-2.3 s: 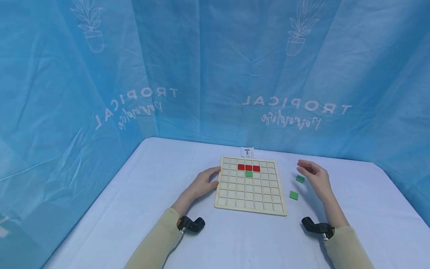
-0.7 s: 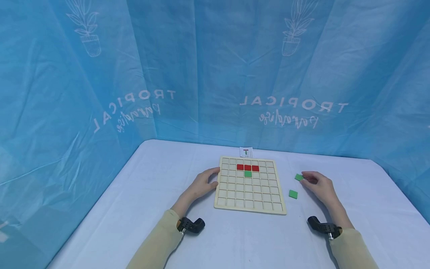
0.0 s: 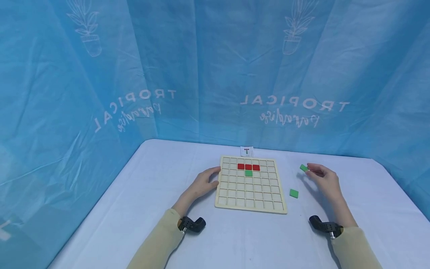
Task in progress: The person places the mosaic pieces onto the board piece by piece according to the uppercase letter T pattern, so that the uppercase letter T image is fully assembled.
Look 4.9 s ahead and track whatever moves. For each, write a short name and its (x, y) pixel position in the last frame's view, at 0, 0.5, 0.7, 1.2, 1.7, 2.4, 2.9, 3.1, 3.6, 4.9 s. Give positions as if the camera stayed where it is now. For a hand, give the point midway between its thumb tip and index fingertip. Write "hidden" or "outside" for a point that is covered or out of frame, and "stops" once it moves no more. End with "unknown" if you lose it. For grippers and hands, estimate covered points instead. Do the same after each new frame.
green square mosaic tile: (304, 168) (291, 156) (279, 155) (259, 157) (253, 161) (250, 167) (251, 173) (251, 175) (249, 179) (249, 180)
right hand: (301, 167) (289, 156) (277, 154) (257, 155) (250, 159) (248, 166) (248, 171) (247, 174) (246, 177) (249, 163)

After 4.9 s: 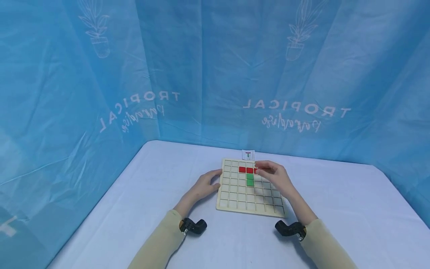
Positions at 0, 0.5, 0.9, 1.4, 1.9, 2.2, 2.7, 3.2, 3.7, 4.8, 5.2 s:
green square mosaic tile: (295, 197) (295, 197) (295, 197) (295, 197) (295, 197) (295, 197) (295, 197) (296, 195) (296, 188) (262, 177) (258, 176)
right hand: (251, 166) (275, 167) (290, 174) (294, 180) (294, 188) (292, 192) (291, 195) (292, 192) (292, 186) (259, 176) (254, 174)

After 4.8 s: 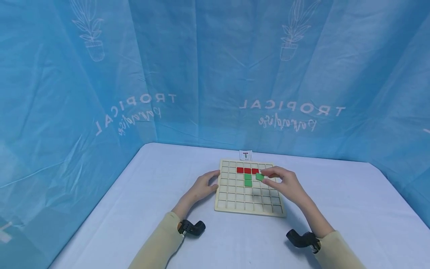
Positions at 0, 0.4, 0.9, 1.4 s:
green square mosaic tile: (259, 177) (255, 175) (252, 179) (249, 186)
right hand: (256, 176) (251, 174) (248, 178) (245, 184)

